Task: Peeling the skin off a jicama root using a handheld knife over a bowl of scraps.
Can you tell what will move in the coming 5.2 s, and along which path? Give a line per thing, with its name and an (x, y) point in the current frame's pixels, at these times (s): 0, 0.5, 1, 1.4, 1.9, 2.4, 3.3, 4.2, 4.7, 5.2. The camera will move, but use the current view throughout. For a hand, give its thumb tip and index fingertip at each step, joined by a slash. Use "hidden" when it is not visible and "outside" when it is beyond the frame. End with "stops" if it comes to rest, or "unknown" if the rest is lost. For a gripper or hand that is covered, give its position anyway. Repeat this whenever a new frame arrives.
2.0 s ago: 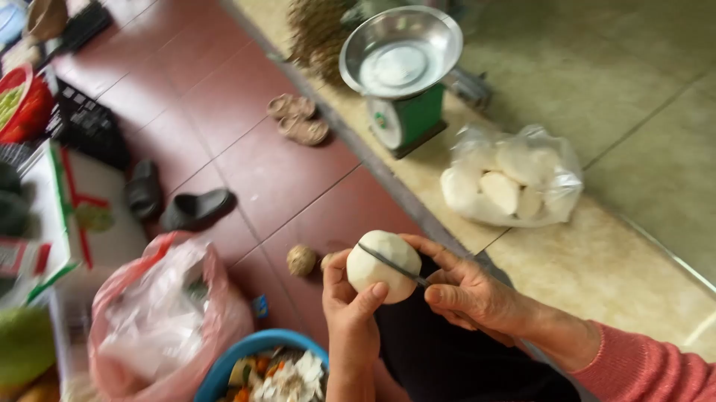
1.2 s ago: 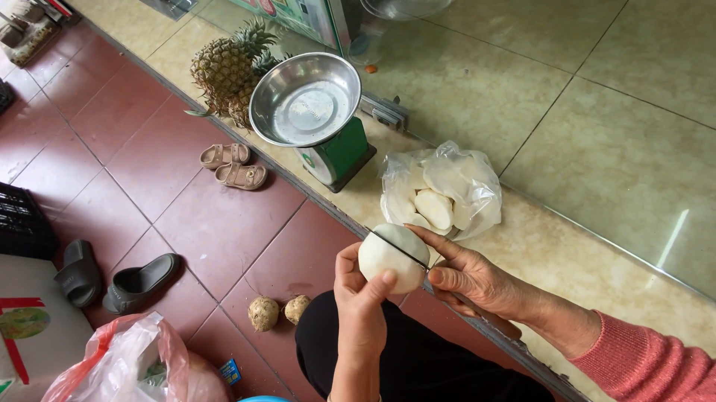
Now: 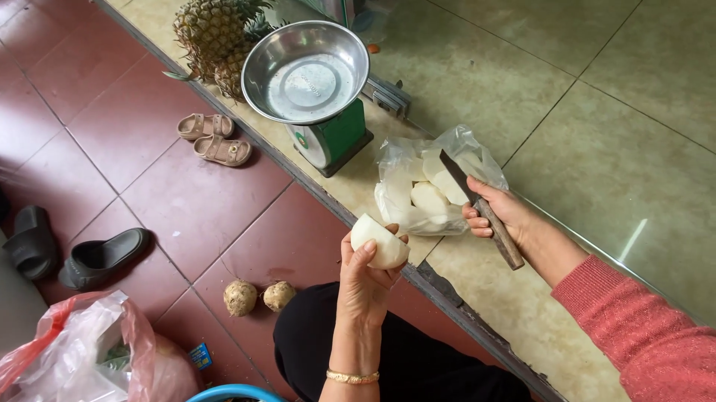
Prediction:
wooden-handled knife: (480, 205) (485, 215) (451, 264) (447, 268) (484, 283) (469, 242) (436, 221) (425, 222) (433, 270) (424, 272)
peeled white jicama: (378, 242) (400, 229) (402, 231) (404, 237) (382, 232) (374, 234) stops
left hand: (373, 243)/(361, 230) (397, 227)/(388, 213) (402, 233)/(390, 213) (404, 244)/(393, 217) (381, 241)/(372, 214) (367, 240)/(364, 220) (368, 241)/(369, 223) (362, 240)/(366, 222) (368, 244)/(356, 220) (374, 245)/(359, 222)
right hand: (467, 175)/(467, 207) (474, 192)/(460, 183) (437, 251)/(414, 221) (435, 262)/(415, 224) (454, 294)/(441, 208) (448, 260)/(465, 186) (411, 243)/(433, 165) (401, 239)/(417, 173) (438, 260)/(408, 218) (417, 258)/(391, 225)

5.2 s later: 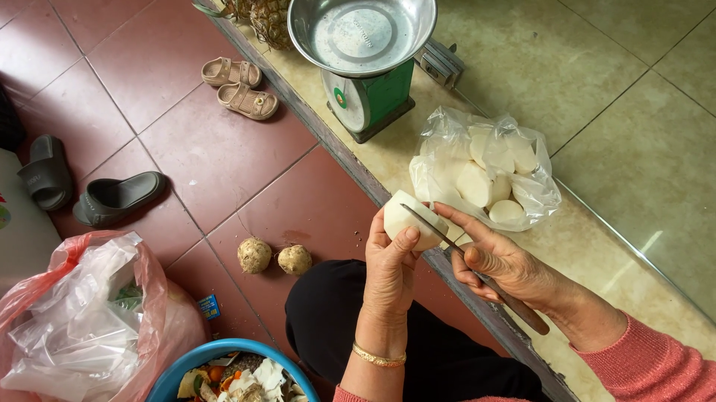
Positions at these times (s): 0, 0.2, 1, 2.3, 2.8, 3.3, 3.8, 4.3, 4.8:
wooden-handled knife: (470, 264) (469, 263) (465, 264) (468, 260) (473, 264) (539, 237) (517, 201) (474, 270) (471, 269)
peeled white jicama: (414, 221) (415, 222) (420, 229) (428, 230) (433, 233) (415, 228) (408, 226) (425, 229) (421, 228)
left hand: (416, 228)/(398, 200) (417, 228)/(400, 200) (426, 239)/(407, 209) (436, 243)/(414, 208) (429, 242)/(425, 214) (400, 231)/(418, 201) (400, 222)/(402, 205) (426, 232)/(415, 204) (427, 232)/(411, 203)
right hand: (469, 249)/(435, 207) (468, 250)/(434, 211) (454, 256)/(435, 211) (455, 248)/(437, 205) (467, 249)/(439, 208) (539, 203)/(530, 237) (501, 160)/(504, 197) (463, 252)/(435, 217) (457, 251)/(433, 221)

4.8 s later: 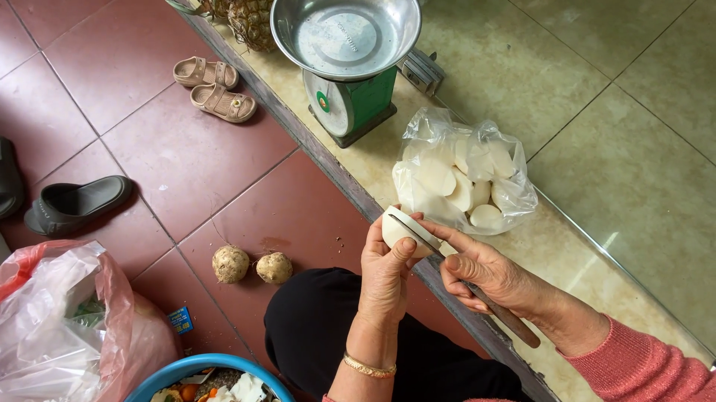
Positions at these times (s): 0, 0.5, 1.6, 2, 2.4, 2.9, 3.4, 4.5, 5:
wooden-handled knife: (459, 272) (453, 276) (439, 262) (452, 238) (464, 218) (478, 192) (520, 157) (588, 160) (588, 160)
peeled white jicama: (408, 232) (409, 236) (406, 240) (401, 222) (387, 207) (361, 213) (485, 199) hidden hidden
clear plastic bag of jicama slices: (464, 174) (464, 174) (464, 174) (464, 174) (464, 174) (464, 174) (464, 174) (491, 170) (480, 172)
left hand: (414, 237)/(397, 208) (415, 243)/(397, 210) (413, 239)/(401, 220) (401, 221)/(396, 208) (387, 206)/(386, 200) (352, 205)/(363, 196) (491, 174)/(485, 184) (463, 142)/(449, 153) (417, 154)/(414, 153)
right hand: (446, 255)/(420, 225) (438, 260)/(418, 223) (423, 266)/(412, 225) unknown

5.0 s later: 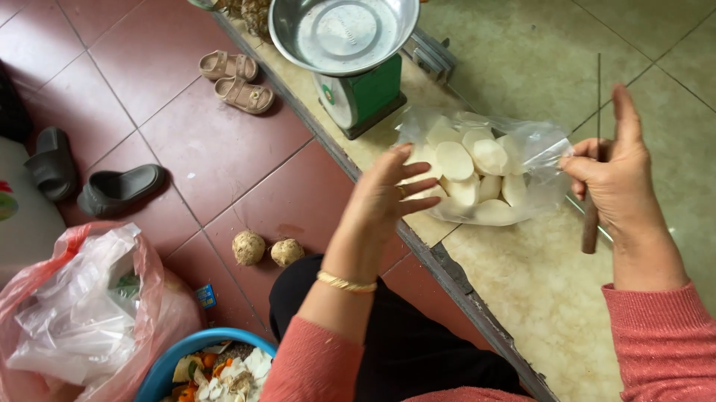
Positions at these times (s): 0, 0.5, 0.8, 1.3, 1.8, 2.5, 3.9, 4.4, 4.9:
wooden-handled knife: (595, 156) (306, 280) (310, 351) (239, 222) (245, 213) (243, 347) outside outside outside
round brown jicama: (286, 252) (286, 252) (286, 252) (286, 252) (292, 249) outside outside outside outside
clear plastic bag of jicama slices: (479, 168) (450, 175) (434, 178) (411, 184) (411, 184) hidden hidden hidden hidden
left hand: (405, 151)/(410, 148) outside outside (281, 304)/(264, 292) (310, 250)/(286, 245) outside/(183, 391) outside outside outside
right hand: (563, 160)/(621, 84) (299, 312)/(239, 232) (263, 348)/(240, 299) (236, 238)/(221, 194) (241, 229)/(235, 184) (249, 358)/(208, 311) outside outside outside

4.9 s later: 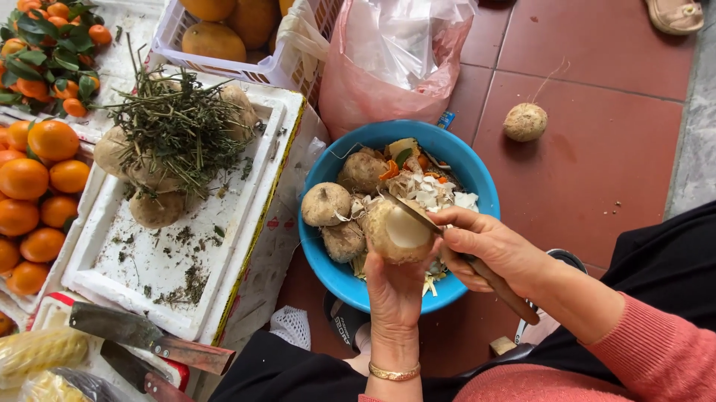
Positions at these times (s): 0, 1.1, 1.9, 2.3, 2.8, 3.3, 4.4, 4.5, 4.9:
wooden-handled knife: (461, 252) (488, 215) (443, 239) (439, 233) (473, 232) (443, 240) (436, 242) (436, 237) (477, 226)
round brown jicama: (399, 230) (386, 235) (389, 237) (393, 241) (394, 238) (395, 230) (392, 224) (393, 227) (394, 238)
left hand: (371, 256)/(391, 211) (381, 246)/(375, 223) (396, 243)/(377, 229) (398, 252)/(376, 230) (390, 257)/(380, 220) (395, 250)/(374, 222) (391, 243)/(380, 213) (392, 246)/(376, 219) (383, 253)/(399, 224)
right hand: (446, 234)/(428, 223) (484, 177)/(474, 204) (429, 258)/(411, 209) (425, 234)/(408, 217) (453, 209)/(445, 193) (432, 254)/(413, 212) (424, 257)/(411, 214) (426, 249)/(412, 215) (461, 196)/(472, 229)

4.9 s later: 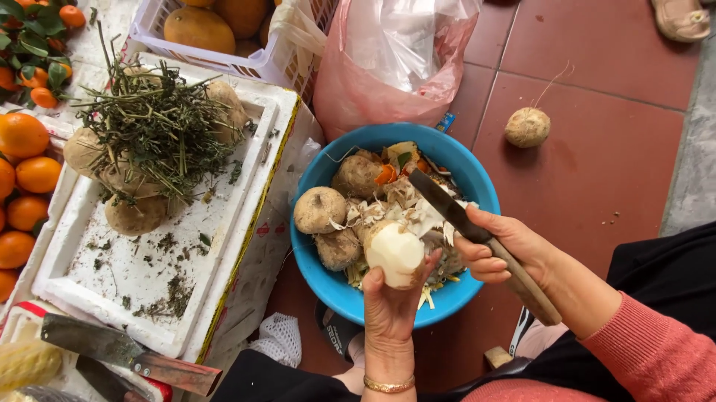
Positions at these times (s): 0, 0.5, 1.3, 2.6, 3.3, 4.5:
wooden-handled knife: (483, 239) (488, 233) (479, 244) (502, 220) (504, 211) (443, 245)
round brown jicama: (395, 252) (408, 243) (426, 242) (425, 229) (419, 242) (388, 221)
left hand: (383, 268)/(399, 233) (400, 255)/(387, 227) (425, 256)/(411, 218) (426, 250)/(399, 202) (415, 263)/(391, 216) (402, 230)/(373, 229)
right hand: (466, 207)/(477, 242) (484, 238)/(450, 192) (469, 265)/(442, 214) (480, 215)/(455, 181) (490, 190)/(465, 182) (421, 253)/(414, 204)

